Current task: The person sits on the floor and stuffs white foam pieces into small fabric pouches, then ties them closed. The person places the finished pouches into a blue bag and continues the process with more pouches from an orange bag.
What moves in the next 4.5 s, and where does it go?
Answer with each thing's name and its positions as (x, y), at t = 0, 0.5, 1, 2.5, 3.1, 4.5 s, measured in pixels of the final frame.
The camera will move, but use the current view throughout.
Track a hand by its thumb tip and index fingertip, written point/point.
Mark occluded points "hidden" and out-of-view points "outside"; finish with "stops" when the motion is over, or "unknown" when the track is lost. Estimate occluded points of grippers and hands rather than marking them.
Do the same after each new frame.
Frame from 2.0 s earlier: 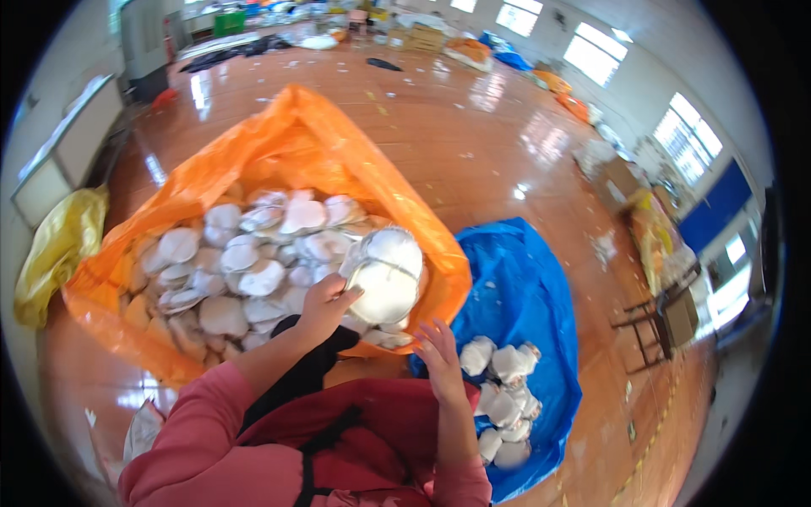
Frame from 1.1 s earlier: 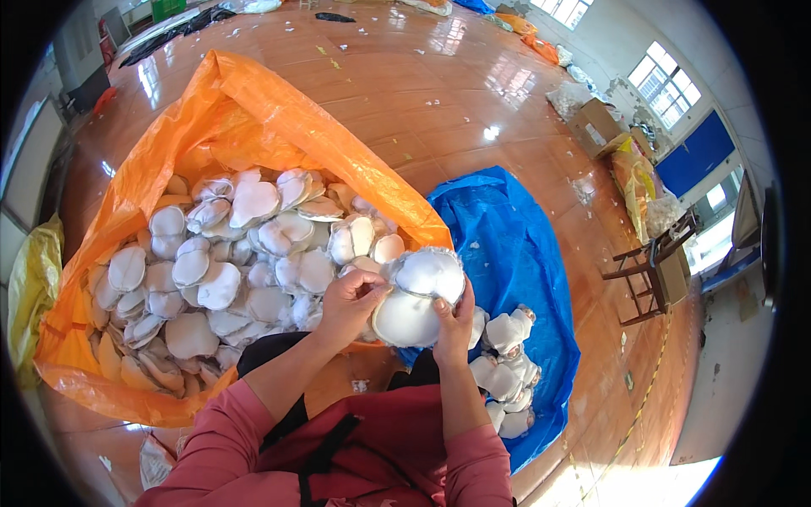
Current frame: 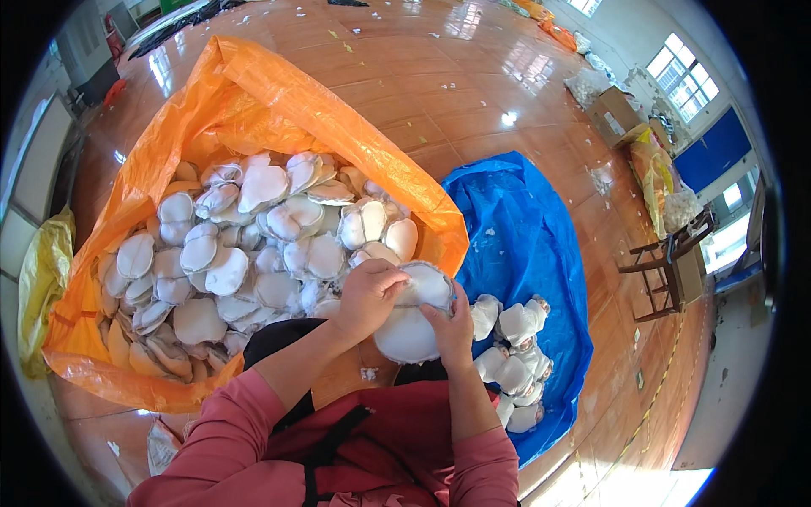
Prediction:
bundle of white foam pads: (414, 312) (425, 314) (425, 325) (428, 312) (424, 318) (421, 324)
left hand: (404, 285)/(405, 279) (412, 300)/(421, 288) (416, 312)/(418, 302) (419, 315)/(427, 298) (410, 298)/(412, 292) (417, 301)/(418, 287)
right hand: (424, 307)/(450, 280) (437, 310)/(465, 281) (434, 319)/(459, 286) (446, 306)/(469, 282) (434, 314)/(456, 283) (443, 313)/(458, 287)

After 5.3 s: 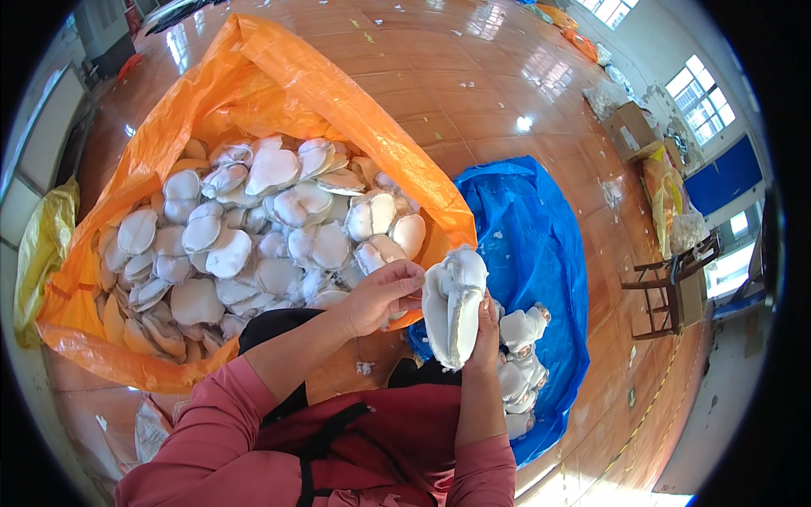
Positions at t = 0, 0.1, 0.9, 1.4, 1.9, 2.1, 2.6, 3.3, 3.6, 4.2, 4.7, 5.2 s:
bundle of white foam pads: (454, 304) (453, 304) (410, 290) (420, 303) (420, 305) (423, 311) (416, 308) (405, 265) (408, 268) (427, 300) (420, 303) (421, 320)
left hand: (418, 278)/(422, 278) (418, 283)/(424, 278) (401, 286)/(398, 274) (416, 303)/(412, 291) (411, 284)/(406, 275) (414, 286)/(409, 277) (410, 285)/(405, 279) (368, 246)/(385, 236) (380, 251)/(383, 246) (415, 300)/(408, 293) (427, 309)/(425, 304) (418, 300)/(418, 295)
right hand: (483, 298)/(473, 279) (483, 298)/(472, 278) (449, 309)/(461, 291) (431, 312)/(441, 303) (486, 302)/(484, 300) (471, 303)/(471, 302) (440, 311)/(433, 313) (439, 317)/(445, 310) (424, 324)/(435, 314) (435, 316)/(438, 310) (431, 315)/(435, 315) (434, 319)/(438, 326)

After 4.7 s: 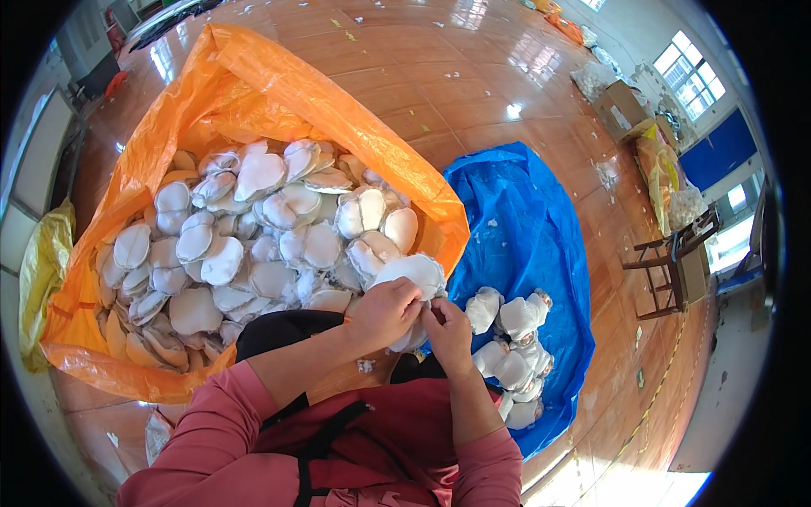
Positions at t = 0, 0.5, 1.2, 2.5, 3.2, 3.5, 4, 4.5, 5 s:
bundle of white foam pads: (411, 297) (413, 314) (416, 307) (429, 305) (428, 318) (427, 328) (412, 378) (412, 382) (412, 364)
left hand: (418, 302)/(415, 296) (409, 293)/(408, 289) (407, 332)/(401, 316) (426, 337)/(428, 288) (424, 350)/(435, 306) (418, 366)/(432, 312) (389, 393)/(417, 373) (396, 393)/(417, 377) (395, 368)/(425, 341)
right hand: (423, 308)/(427, 308) (427, 312)/(432, 318) (419, 316)/(423, 321) (476, 295)/(451, 284) (474, 297)/(454, 288) (467, 302)/(450, 294) (443, 323)/(425, 317) (439, 337)/(429, 337) (452, 331)/(430, 342)

